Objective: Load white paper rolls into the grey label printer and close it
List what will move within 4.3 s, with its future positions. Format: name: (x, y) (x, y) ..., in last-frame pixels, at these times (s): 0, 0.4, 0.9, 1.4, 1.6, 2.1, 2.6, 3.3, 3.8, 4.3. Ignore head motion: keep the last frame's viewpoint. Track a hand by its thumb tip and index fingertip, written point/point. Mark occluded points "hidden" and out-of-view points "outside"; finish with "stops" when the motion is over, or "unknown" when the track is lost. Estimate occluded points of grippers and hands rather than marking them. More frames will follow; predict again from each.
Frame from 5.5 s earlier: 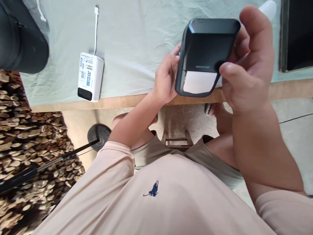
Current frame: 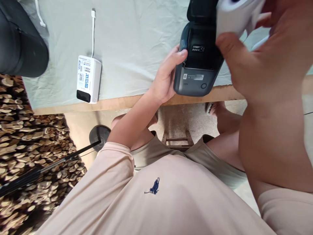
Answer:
white paper roll with narrow core: (238, 16) (218, 42) (219, 41) (210, 54) (207, 54) (194, 52) (204, 62) (192, 86) stops
left hand: (186, 51)/(194, 49) (192, 56)/(198, 46) (192, 56)/(197, 44) (192, 56)/(200, 48) (190, 56)/(197, 46) (189, 58)/(192, 49) (191, 73)/(195, 38) (190, 61)/(198, 45) (181, 64)/(194, 47) (169, 61)/(171, 64)
right hand: (219, 52)/(230, 11) (220, 54)/(222, 33) (217, 52)/(221, 31) (208, 60)/(205, 46) (206, 55)/(202, 45) (199, 69)/(195, 61) (266, 2)/outside (204, 68)/(218, 17) (205, 72)/(224, 22) (201, 80)/(225, 4)

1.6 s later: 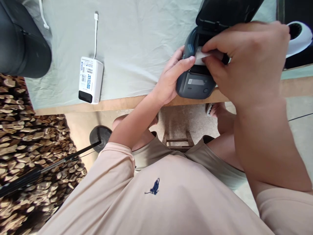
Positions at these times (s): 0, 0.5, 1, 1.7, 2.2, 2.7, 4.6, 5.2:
grey label printer: (201, 64) (196, 57) (204, 61) (202, 62) (204, 64) (202, 62) (198, 57) (194, 56)
white paper roll with narrow core: (208, 56) (196, 54) (205, 64) (194, 87) (195, 89) (194, 88) (272, 30) (234, 50)
left hand: (192, 58)/(198, 48) (191, 60)/(193, 51) (192, 74)/(196, 40) (192, 63)/(199, 47) (182, 65)/(195, 49) (170, 63)/(172, 65) (171, 58)/(180, 56) (174, 50)/(186, 52)
right hand: (208, 57)/(203, 48) (201, 71)/(197, 62) (266, 7)/outside (206, 70)/(219, 21) (207, 74)/(225, 26) (203, 81)/(225, 8) (255, 35)/(266, 24) (231, 62)/(259, 26)

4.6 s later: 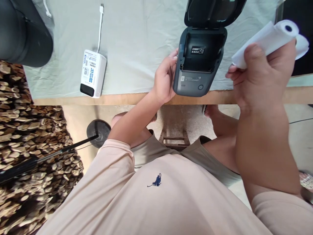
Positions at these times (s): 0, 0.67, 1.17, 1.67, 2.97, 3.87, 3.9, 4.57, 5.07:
grey label printer: (200, 60) (195, 60) (196, 61) (198, 63) (202, 67) (189, 72) (189, 72) (192, 70) (195, 68)
white paper roll with narrow core: (265, 44) (231, 58) stops
white paper roll with wide core: (301, 46) (301, 46) (279, 42) (251, 38) (203, 70) (181, 96) (181, 96) (185, 95) (187, 95)
left hand: (174, 59)/(183, 58) (177, 53)/(189, 55) (178, 53)/(188, 56) (185, 58)/(192, 54) (194, 75)/(199, 40) (175, 70)/(184, 66) (176, 69)/(183, 65) unknown
right hand: (251, 46)/(263, 36) (229, 69)/(256, 37) unknown

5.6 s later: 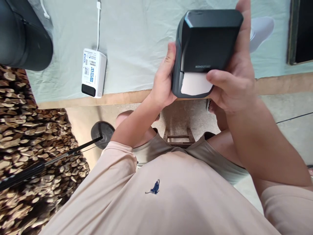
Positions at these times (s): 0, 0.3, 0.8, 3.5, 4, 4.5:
grey label printer: (204, 54) (200, 54) (201, 58) (202, 61) (200, 63) (202, 62)
white paper roll with narrow core: (256, 35) hidden hidden hidden (211, 49) (205, 53)
white paper roll with wide core: (196, 83) (192, 78) (200, 57) hidden (295, 23) (295, 23)
left hand: (171, 43)/(186, 50) (159, 42)/(183, 51) (182, 47)/(203, 49) (185, 48)/(209, 52) (189, 48)/(211, 46) (188, 46)/(208, 50)
right hand: (208, 76)/outside (207, 72)/outside (227, 30)/(217, 30) unknown

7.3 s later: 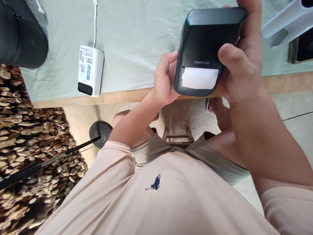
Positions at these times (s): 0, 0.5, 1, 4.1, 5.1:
white paper roll with narrow core: (200, 77) (197, 75) (212, 51) hidden (243, 48)
white paper roll with wide core: (289, 21) (289, 21) hidden hidden (211, 56)
left hand: (180, 49)/(197, 50) (179, 49)/(195, 56) (192, 54)/(205, 51) (189, 51)/(203, 48) (202, 69)/(207, 47)
right hand: (221, 57)/outside (213, 69)/outside outside/(253, 6) unknown

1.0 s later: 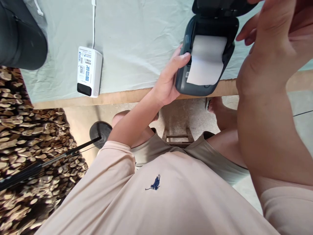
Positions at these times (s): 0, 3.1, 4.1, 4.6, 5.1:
white paper roll with narrow core: (208, 51) hidden (238, 48) stops
white paper roll with wide core: hidden hidden (208, 55) (199, 71) (194, 82)
left hand: (189, 54)/(202, 51) (186, 51)/(200, 48) (199, 69)/(203, 47) (196, 67)/(200, 42) (190, 56)/(198, 51)

